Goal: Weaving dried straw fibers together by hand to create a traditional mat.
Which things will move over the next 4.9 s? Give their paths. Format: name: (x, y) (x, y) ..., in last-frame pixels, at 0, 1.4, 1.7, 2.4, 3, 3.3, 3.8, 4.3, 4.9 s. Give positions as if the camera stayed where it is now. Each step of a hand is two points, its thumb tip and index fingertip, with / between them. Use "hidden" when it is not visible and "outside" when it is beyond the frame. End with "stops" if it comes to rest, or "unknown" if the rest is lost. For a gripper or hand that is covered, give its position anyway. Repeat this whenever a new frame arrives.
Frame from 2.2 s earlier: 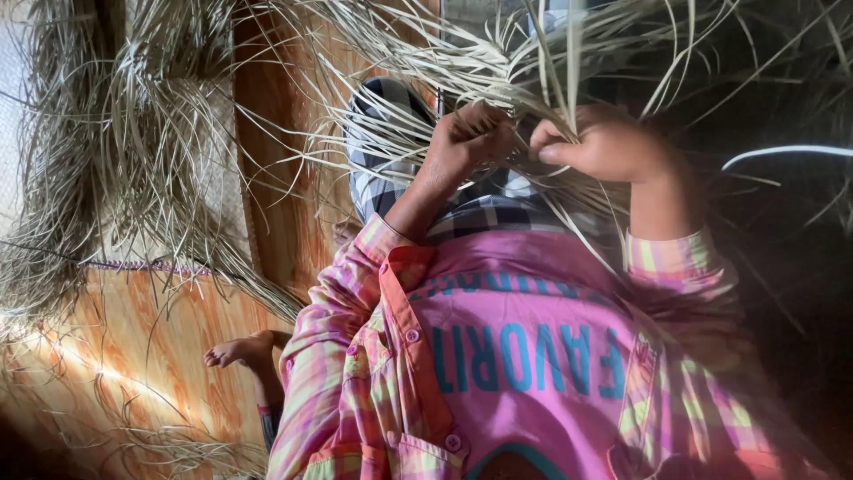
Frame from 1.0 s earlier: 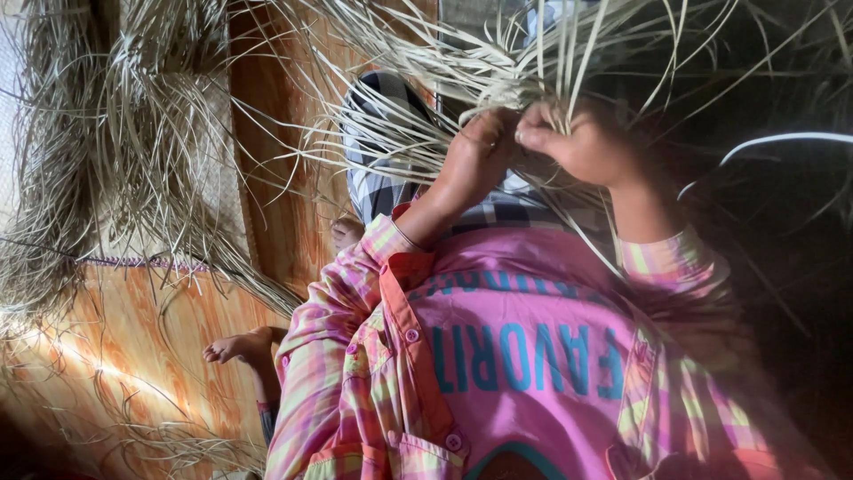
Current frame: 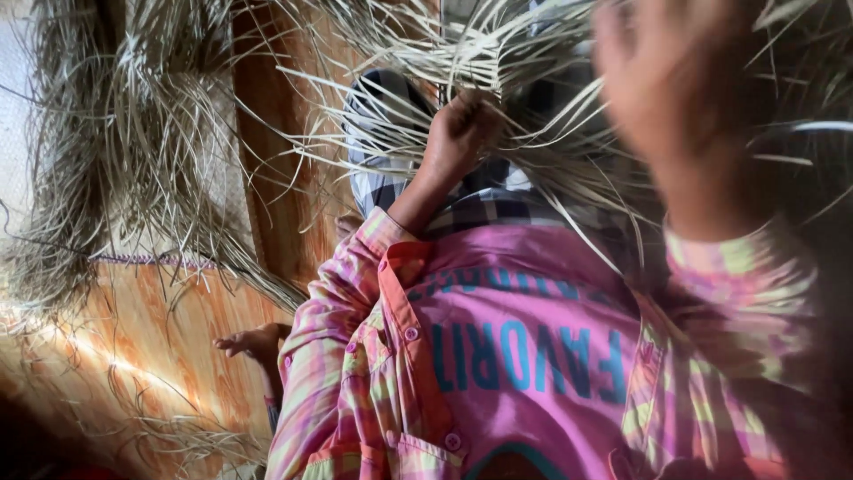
partly woven straw mat with loose strands: (490, 77) (486, 89) (482, 90) (480, 87) (479, 84) (486, 77) (473, 105) (475, 108) (475, 119)
left hand: (492, 115)/(497, 109) (490, 116)/(486, 118) (482, 107)/(481, 120) (482, 116)/(485, 118) (482, 116)/(477, 104) (482, 101)/(483, 103) (466, 189)/(450, 195) (455, 142)/(455, 137) (456, 159)/(456, 154)

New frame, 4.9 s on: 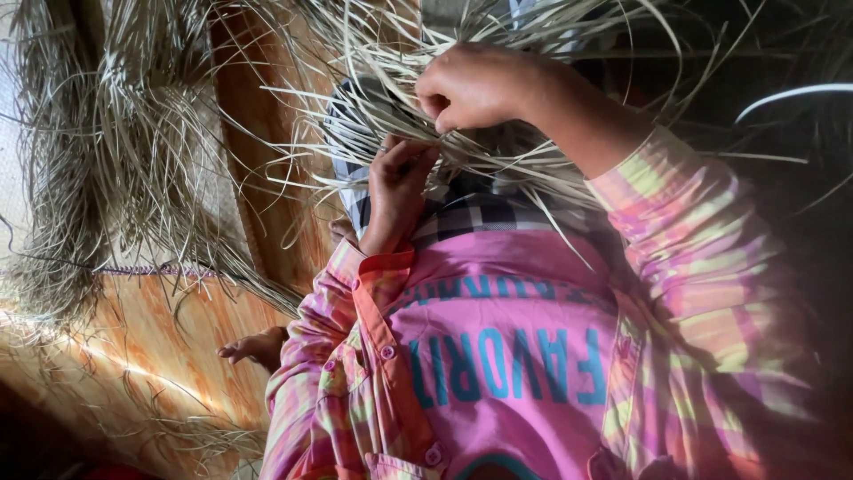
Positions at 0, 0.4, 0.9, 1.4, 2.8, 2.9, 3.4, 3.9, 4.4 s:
partly woven straw mat with loose strands: (450, 113) (452, 120) (447, 123) (445, 127) (552, 88) (550, 91) (555, 88) (545, 74) (459, 69)
left hand: (435, 156)/(435, 151) (433, 160)/(434, 158) (431, 162)/(431, 161) (437, 166)/(435, 165) (581, 187)/(607, 151) (585, 189)/(605, 160) (603, 174)/(619, 143) (570, 165)/(582, 141) (402, 131)/(403, 117)
right hand: (454, 124)/(444, 120) (449, 118)/(432, 116) (444, 133)/(436, 125) (460, 127)/(460, 135) (637, 95)/(651, 84) (643, 91)/(650, 81) (647, 84)/(650, 76) (643, 83)/(649, 75) (484, 50)/(479, 43)

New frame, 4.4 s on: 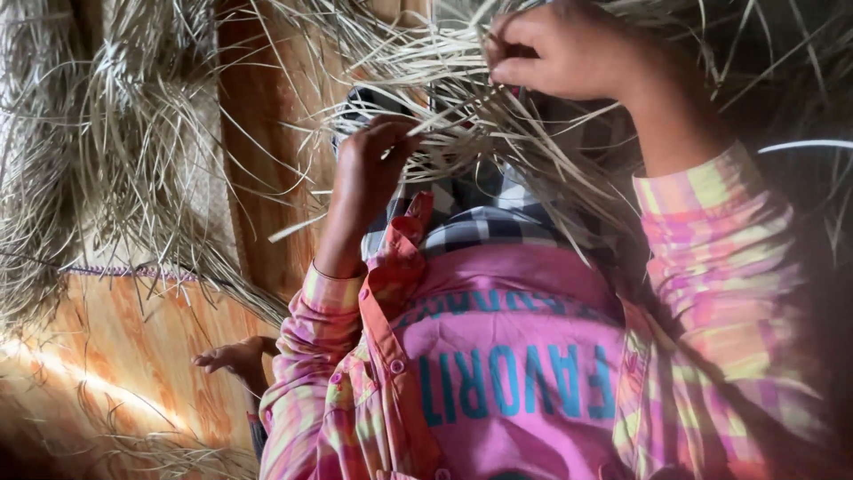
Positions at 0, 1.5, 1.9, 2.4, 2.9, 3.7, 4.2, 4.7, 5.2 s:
partly woven straw mat with loose strands: (477, 91) (463, 111) (462, 115) (457, 116) (464, 114) stops
left hand: (416, 145)/(417, 132) (458, 166)/(463, 152) (451, 167)/(452, 158) (447, 169)/(445, 156) (456, 158)/(456, 142) (457, 163)/(461, 152) (456, 159)/(454, 147) (462, 166)/(459, 151) (460, 166)/(457, 157)
right hand: (504, 75)/(499, 68) (474, 102)/(469, 105) (488, 123)/(454, 116) (485, 120)/(457, 110) (483, 132)/(482, 118) (491, 136)/(482, 123) (496, 122)/(479, 116) stops

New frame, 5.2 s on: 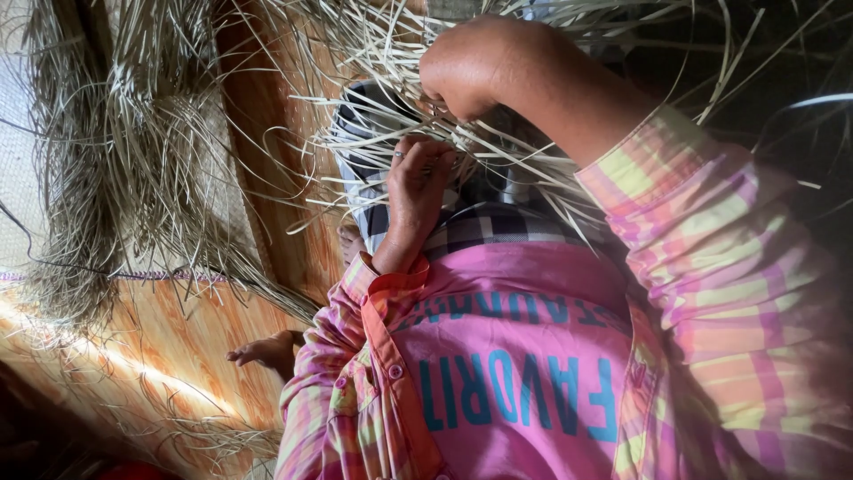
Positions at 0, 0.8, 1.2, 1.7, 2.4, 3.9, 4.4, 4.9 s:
partly woven straw mat with loose strands: (450, 113) (449, 114) (449, 104) (454, 100) (477, 89) (475, 84) (476, 79) (484, 80)
left hand: (452, 161)/(448, 152) (442, 163)/(440, 157) (444, 133)/(428, 123) (454, 139)/(456, 137) (487, 148)/(482, 148) (479, 155)/(482, 139) (481, 149)/(481, 133) (490, 147)/(491, 146)
right hand: (483, 111)/(466, 109) (486, 108)/(471, 113) (491, 106)/(477, 104) (475, 108)/(485, 102) (505, 132)/(477, 107) (492, 145)/(477, 134) (482, 121)/(473, 119) (515, 167)/(521, 156)

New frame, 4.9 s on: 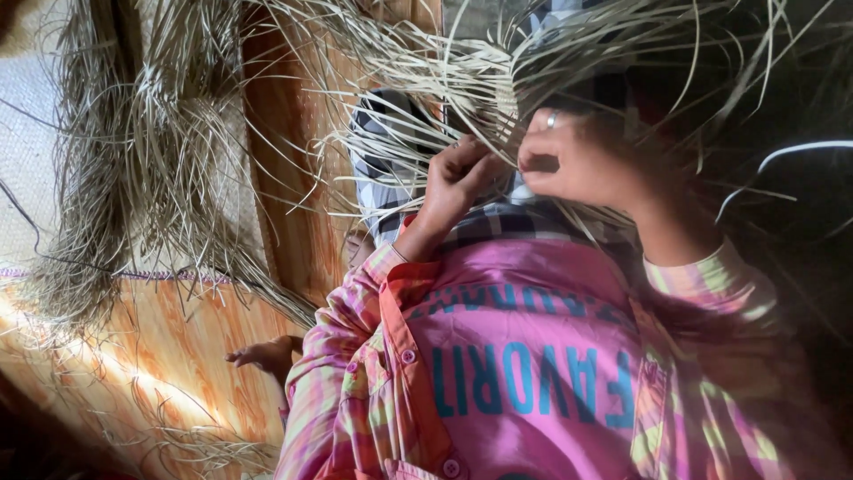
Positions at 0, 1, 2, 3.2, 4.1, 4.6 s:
left hand: (505, 161)/(506, 160) (509, 163)/(507, 159) (510, 153)/(506, 154) (509, 145)/(507, 134) (516, 163)/(517, 143) (505, 143)/(504, 149)
right hand: (528, 180)/(534, 171) (503, 157)/(510, 155) (528, 170)/(530, 159) (532, 141)/(539, 137) (505, 143)/(500, 129) (519, 138)/(530, 125)

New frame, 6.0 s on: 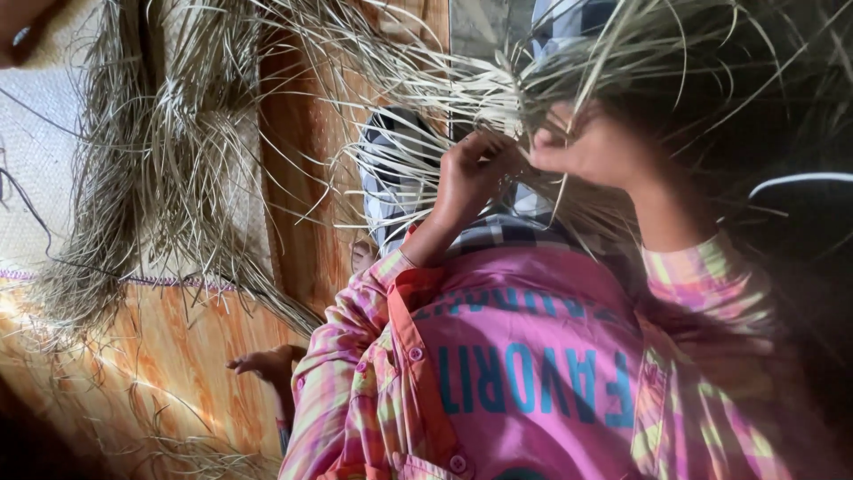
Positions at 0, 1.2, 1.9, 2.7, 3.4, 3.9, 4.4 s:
left hand: (513, 158)/(511, 150) (527, 163)/(527, 164) (514, 157)/(518, 160) (524, 168)/(517, 168) (498, 134)/(506, 136) (498, 134)/(510, 139) (506, 146)/(506, 147)
right hand: (536, 153)/(550, 149) (523, 141)/(535, 134) (546, 150)/(550, 127) (623, 107)/(623, 76) (521, 116)/(528, 122) (515, 110)/(526, 119) (527, 154)/(528, 160)

